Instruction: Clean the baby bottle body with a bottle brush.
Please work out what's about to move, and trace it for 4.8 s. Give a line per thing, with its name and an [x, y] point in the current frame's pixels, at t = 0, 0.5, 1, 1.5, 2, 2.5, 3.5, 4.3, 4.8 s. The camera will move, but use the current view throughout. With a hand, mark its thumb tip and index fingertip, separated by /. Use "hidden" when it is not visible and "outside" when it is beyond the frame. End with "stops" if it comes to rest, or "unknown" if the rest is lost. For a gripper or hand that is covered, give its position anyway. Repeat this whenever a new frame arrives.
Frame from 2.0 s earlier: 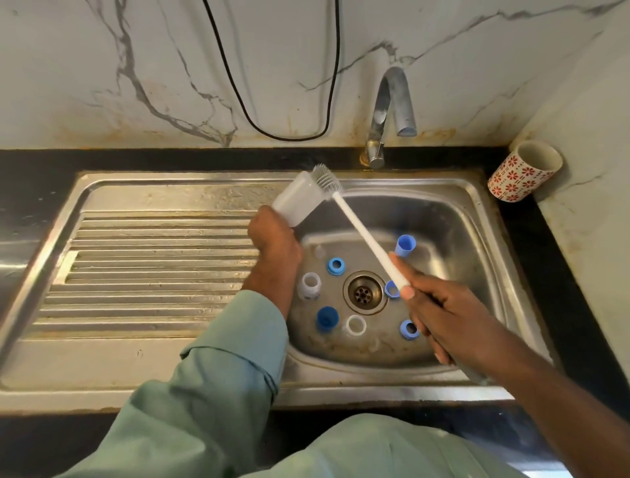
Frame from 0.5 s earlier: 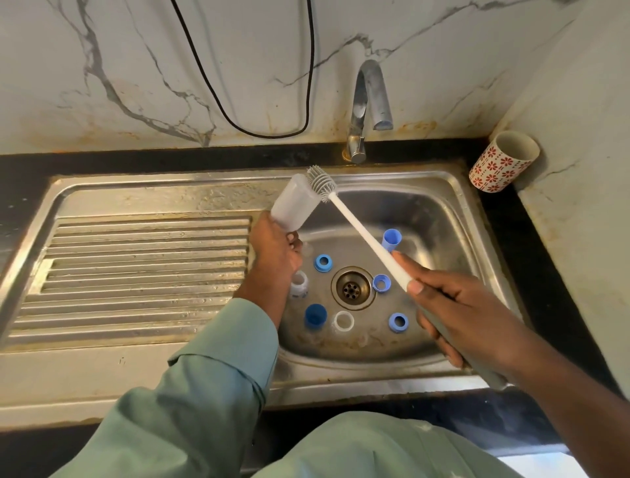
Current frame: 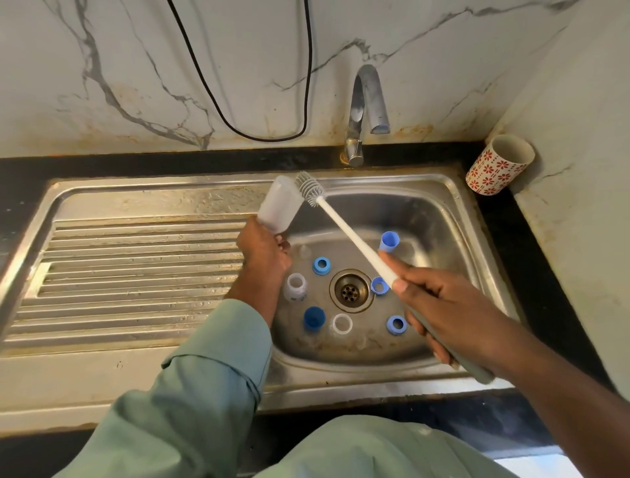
white and grey bottle brush: [382, 269] [373, 268] [386, 262] [387, 263] [391, 269] [389, 269] [412, 273] [399, 280] [417, 279]
plain translucent baby bottle: [280, 205] [276, 203] [295, 202] [301, 208] [306, 214] [308, 213] [308, 206] [311, 213] [323, 215]
left hand: [269, 220]/[277, 220] [262, 218]/[269, 216] [271, 215]/[275, 213] [275, 219]/[280, 216] [280, 220]/[284, 216] [279, 217]/[282, 214] [279, 210]/[280, 209] [285, 217]/[288, 213] [294, 213]/[298, 213]
right hand: [394, 273]/[375, 242] [382, 273]/[365, 245] [397, 271]/[382, 239] [398, 274]/[386, 243] [402, 278]/[389, 249] [403, 280]/[389, 252] [421, 287]/[409, 258] [412, 297]/[400, 268] [426, 290]/[415, 268]

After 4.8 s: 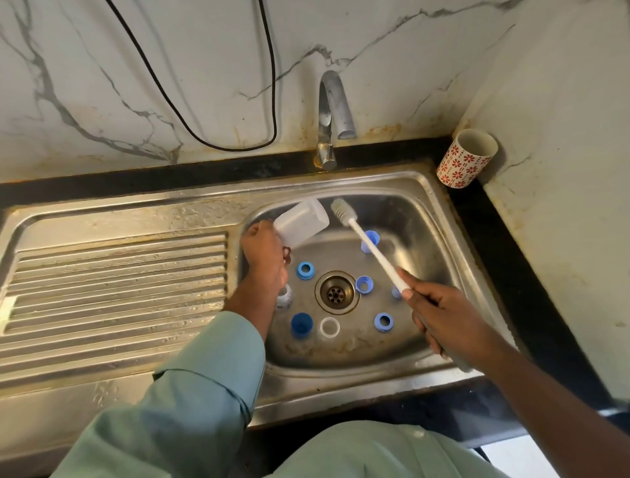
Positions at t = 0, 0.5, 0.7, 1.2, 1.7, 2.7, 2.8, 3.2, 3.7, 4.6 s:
white and grey bottle brush: [396, 279] [439, 259] [453, 263] [460, 267] [401, 283] [372, 298] [366, 296] [364, 286] [383, 284] [368, 299]
plain translucent baby bottle: [300, 223] [375, 252] [389, 258] stops
translucent baby bottle with cartoon print: [283, 297] [283, 297] [283, 297] [283, 297] [276, 276] [252, 214] [254, 216] [272, 221] [288, 220] [288, 231]
left hand: [271, 223]/[275, 223] [373, 252]/[376, 237] [382, 259]/[389, 245] [392, 270]/[395, 237] [304, 295]/[290, 279] [245, 200]/[234, 205] [254, 207]/[237, 210] [279, 212]/[251, 209] [291, 214]/[276, 204] [289, 228]/[279, 210]
right hand: [405, 289]/[393, 268] [444, 277]/[441, 247] [458, 279]/[454, 248] [462, 282]/[460, 251] [402, 295]/[400, 265] [392, 339]/[385, 298] [385, 334]/[381, 295] [388, 315]/[380, 286] [395, 302]/[392, 293] [376, 313]/[382, 335]

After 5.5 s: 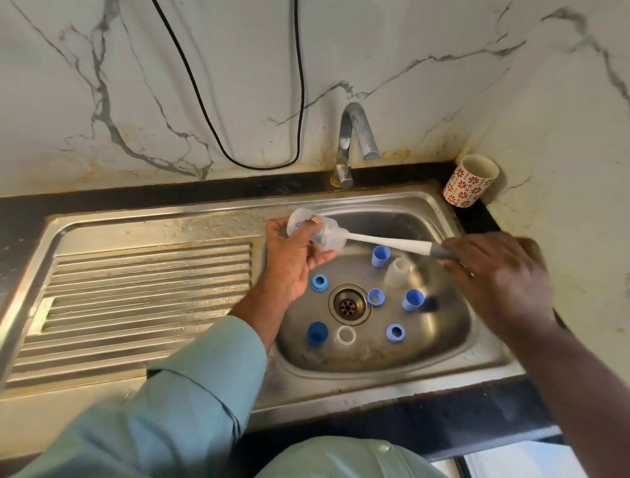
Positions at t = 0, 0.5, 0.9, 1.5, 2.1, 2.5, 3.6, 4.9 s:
white and grey bottle brush: [412, 246] [395, 256] [364, 279] [367, 297] [431, 189] [364, 285] [361, 297] [400, 239]
translucent baby bottle with cartoon print: [316, 230] [297, 241] [290, 234] [295, 230] [314, 227] [282, 231] [270, 239] [290, 227]
left hand: [318, 222]/[297, 219] [286, 223]/[297, 235] [286, 206]/[290, 217] [276, 202]/[282, 205] [302, 202]/[316, 218] [263, 205]/[271, 206] [257, 213]/[266, 217] [275, 210]/[279, 216]
right hand: [448, 252]/[449, 246] [420, 260]/[414, 255] [373, 306]/[380, 298] [379, 309]/[372, 332] [461, 179]/[456, 155] [374, 294]/[374, 308] [372, 334]/[382, 305] [416, 241]/[446, 254]

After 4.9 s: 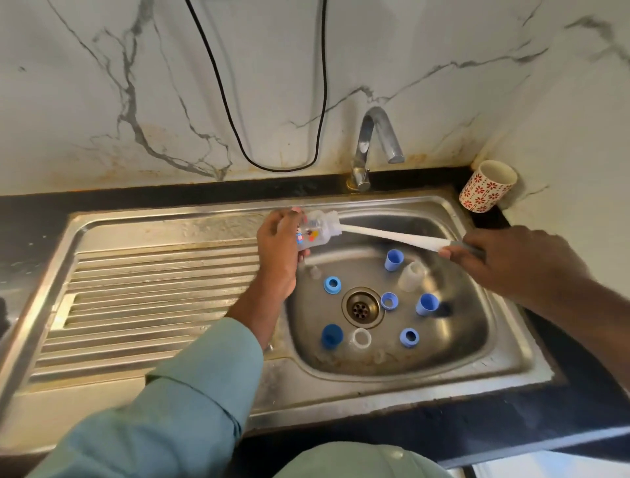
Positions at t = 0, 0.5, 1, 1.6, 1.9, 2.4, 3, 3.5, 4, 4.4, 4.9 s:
white and grey bottle brush: [426, 242] [433, 238] [406, 282] [448, 192] [381, 279] [370, 272] [385, 278] [418, 270] [398, 288] [405, 290] [396, 276]
translucent baby bottle with cartoon print: [313, 229] [318, 237] [300, 223] [310, 232] [278, 238] [268, 240] [281, 211] [290, 264] [285, 234] [298, 232] [293, 231]
left hand: [299, 212]/[303, 217] [318, 217]/[317, 237] [287, 198]/[290, 203] [303, 207]/[311, 220] [264, 221]/[267, 225] [249, 217]/[255, 217] [262, 189]/[263, 188] [311, 237]/[302, 269] [269, 216]/[264, 205] [302, 216]/[302, 221] [298, 210]/[303, 227]
right hand: [443, 245]/[473, 258] [460, 243]/[483, 234] [411, 321]/[419, 306] [478, 181]/[482, 173] [402, 277]/[397, 298] [385, 289]/[399, 280] [397, 291]/[393, 308] [448, 279]/[442, 256] [410, 304]/[409, 296] [418, 306]/[415, 293] [415, 286]/[413, 271]

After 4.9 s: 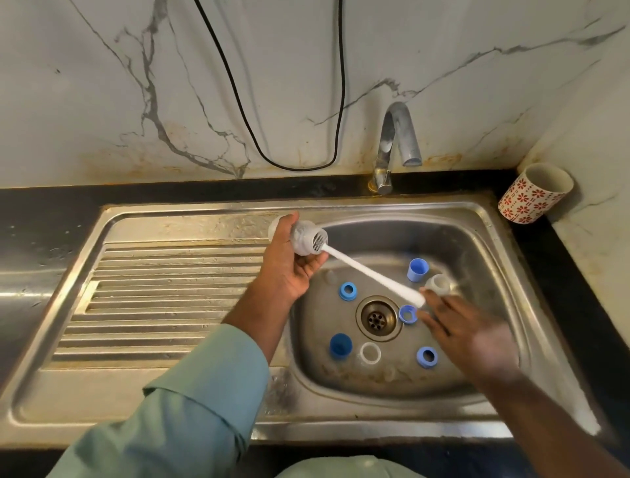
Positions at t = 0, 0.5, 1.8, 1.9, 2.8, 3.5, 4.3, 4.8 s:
white and grey bottle brush: [408, 294] [411, 274] [365, 301] [357, 303] [363, 299] [410, 212] [397, 230] [363, 294]
translucent baby bottle with cartoon print: [297, 236] [301, 243] [281, 214] [280, 212] [270, 219] [289, 232] [276, 233] [257, 222]
left hand: [303, 214]/[310, 232] [305, 222]/[311, 242] [285, 192]/[272, 204] [283, 190]/[266, 195] [272, 195]/[264, 206] [285, 209]/[290, 224] [283, 209]/[270, 212] [253, 193]/[248, 207]
right hand: [427, 308]/[428, 289] [420, 284]/[427, 266] [382, 314]/[373, 346] [378, 322]/[362, 365] [389, 313]/[374, 351] [456, 208]/[462, 197] [446, 232]/[452, 211] [387, 317]/[378, 331]

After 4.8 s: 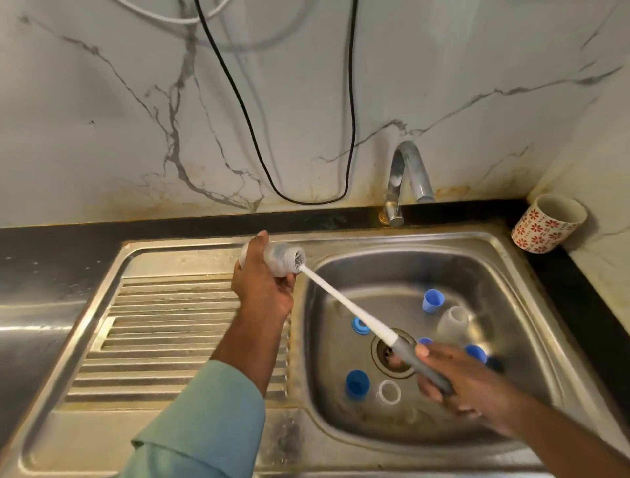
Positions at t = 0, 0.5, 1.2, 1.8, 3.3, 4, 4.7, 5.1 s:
white and grey bottle brush: [382, 330] [400, 308] [420, 308] [418, 303] [422, 317] [423, 315] [434, 322] [439, 306]
translucent baby bottle with cartoon print: [274, 258] [280, 254] [282, 255] [287, 263] [296, 272] [297, 269] [312, 282] [310, 278]
left hand: [270, 231]/[265, 243] [280, 227]/[277, 242] [283, 229]/[275, 245] [289, 239]/[274, 247] [305, 248]/[284, 248] [302, 244]/[278, 246] [316, 259]/[300, 271] [315, 255]/[296, 263]
right hand: [408, 355]/[399, 370] [428, 329]/[423, 336] [440, 314]/[440, 330] [438, 304]/[430, 294] [442, 316]/[445, 333] [442, 344]/[433, 302] [450, 329]/[445, 328] [465, 315]/[464, 301]

